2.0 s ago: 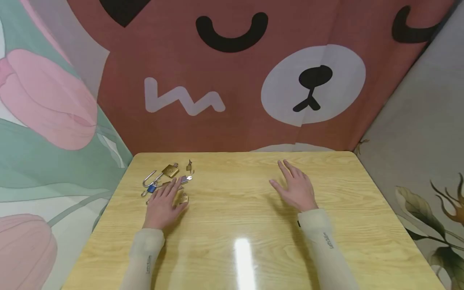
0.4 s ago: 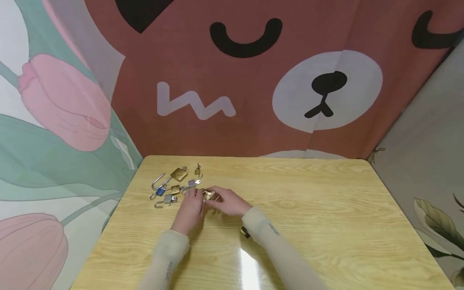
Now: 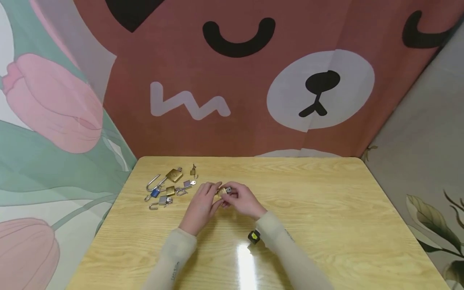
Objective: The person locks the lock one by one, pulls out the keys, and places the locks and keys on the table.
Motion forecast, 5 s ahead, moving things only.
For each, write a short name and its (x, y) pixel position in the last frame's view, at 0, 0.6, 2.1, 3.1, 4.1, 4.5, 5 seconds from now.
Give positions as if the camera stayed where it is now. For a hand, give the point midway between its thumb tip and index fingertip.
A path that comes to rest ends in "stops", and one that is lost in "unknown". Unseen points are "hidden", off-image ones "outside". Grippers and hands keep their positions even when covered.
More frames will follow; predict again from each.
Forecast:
brass padlock: (223, 193) (250, 184) (248, 190) (247, 190) (247, 190) (247, 192) (243, 190)
small silver key: (229, 190) (258, 184) (259, 189) (258, 189) (254, 190) (255, 192) (261, 188)
left hand: (223, 192) (236, 187) (240, 192) stops
right hand: (222, 192) (250, 185) (250, 189) (249, 190) (254, 189) (256, 189) (265, 185)

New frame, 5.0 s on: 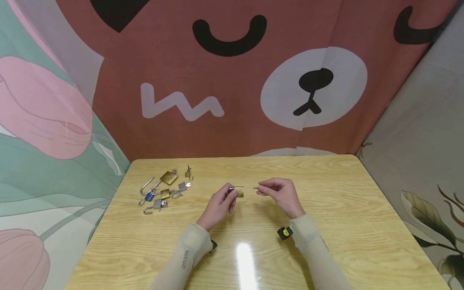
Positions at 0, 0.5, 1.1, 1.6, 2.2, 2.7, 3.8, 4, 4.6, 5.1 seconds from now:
brass padlock: (239, 192) (239, 192) (240, 194) (241, 195) (242, 194) (244, 194) (246, 205) stops
small silver key: (257, 188) (257, 190) (256, 203) (258, 207) hidden hidden hidden hidden hidden hidden
left hand: (239, 195) (239, 195) (240, 196) (241, 197) (242, 197) (242, 196) (242, 208) stops
right hand: (261, 186) (258, 191) (258, 204) (259, 207) (247, 193) (245, 196) (248, 208) stops

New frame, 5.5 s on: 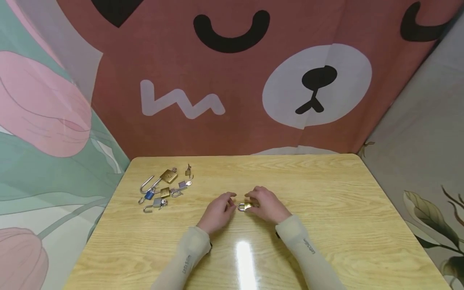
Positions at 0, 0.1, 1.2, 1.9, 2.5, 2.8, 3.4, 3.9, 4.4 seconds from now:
silver padlock: (182, 184) (182, 184) (184, 186) (205, 184) (226, 186) (233, 186) (243, 184) stops
small silver key: (188, 183) (188, 183) (189, 184) (212, 181) (226, 182) (234, 182) (251, 182) stops
left hand: (237, 201) (229, 197) (187, 186) (209, 182) (230, 184) (228, 186) (234, 188) stops
right hand: (247, 205) (243, 202) (204, 202) (212, 183) (227, 186) (233, 186) (243, 183) stops

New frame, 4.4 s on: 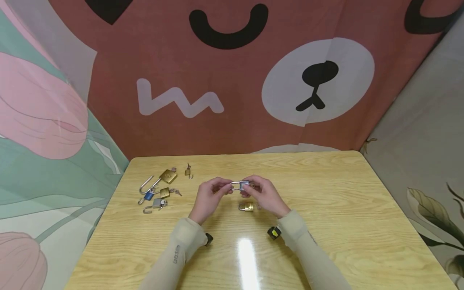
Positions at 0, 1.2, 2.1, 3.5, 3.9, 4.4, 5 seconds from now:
small silver key: (252, 184) hidden (249, 188) (249, 188) (251, 188) (255, 192) (259, 193)
left hand: (234, 185) (239, 185) (244, 186) stops
right hand: (244, 185) (243, 186) (251, 191) (252, 192) (256, 191) (258, 193) (261, 196)

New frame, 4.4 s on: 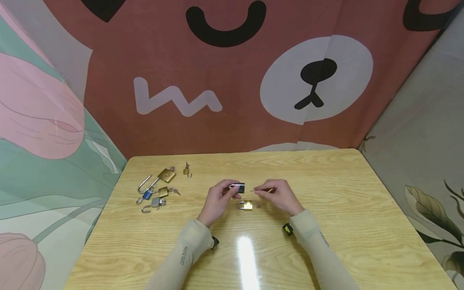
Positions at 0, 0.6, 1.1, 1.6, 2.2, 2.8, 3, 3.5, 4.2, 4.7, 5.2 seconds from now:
silver padlock: (241, 188) (242, 188) (242, 188) (243, 189) (247, 189) (249, 190) stops
left hand: (242, 186) (243, 187) (242, 187) (244, 188) (245, 187) (243, 192) (243, 193) (245, 196) (245, 199) (225, 198) (166, 198)
right hand: (257, 192) (260, 195) (259, 197) (248, 189) (249, 190) (249, 193) (249, 194) (251, 197) (251, 196) (246, 189) (219, 191)

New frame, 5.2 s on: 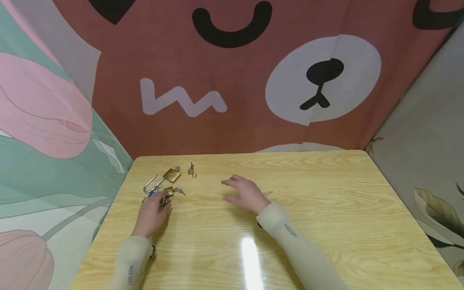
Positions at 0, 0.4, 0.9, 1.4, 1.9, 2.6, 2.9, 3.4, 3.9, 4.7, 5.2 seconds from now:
silver padlock with keys: (162, 201) (161, 204) (167, 201) (208, 191) (227, 191) (244, 188) (247, 190) (248, 190) (250, 195) stops
left hand: (171, 198) (167, 201) (175, 199) (213, 189) (231, 188) (233, 191) (236, 192) (236, 193) (240, 192) (246, 197) (250, 196)
right hand: (224, 191) (207, 198) (208, 198) (214, 190) (223, 190) (241, 186) (244, 187) (244, 192) (251, 194) stops

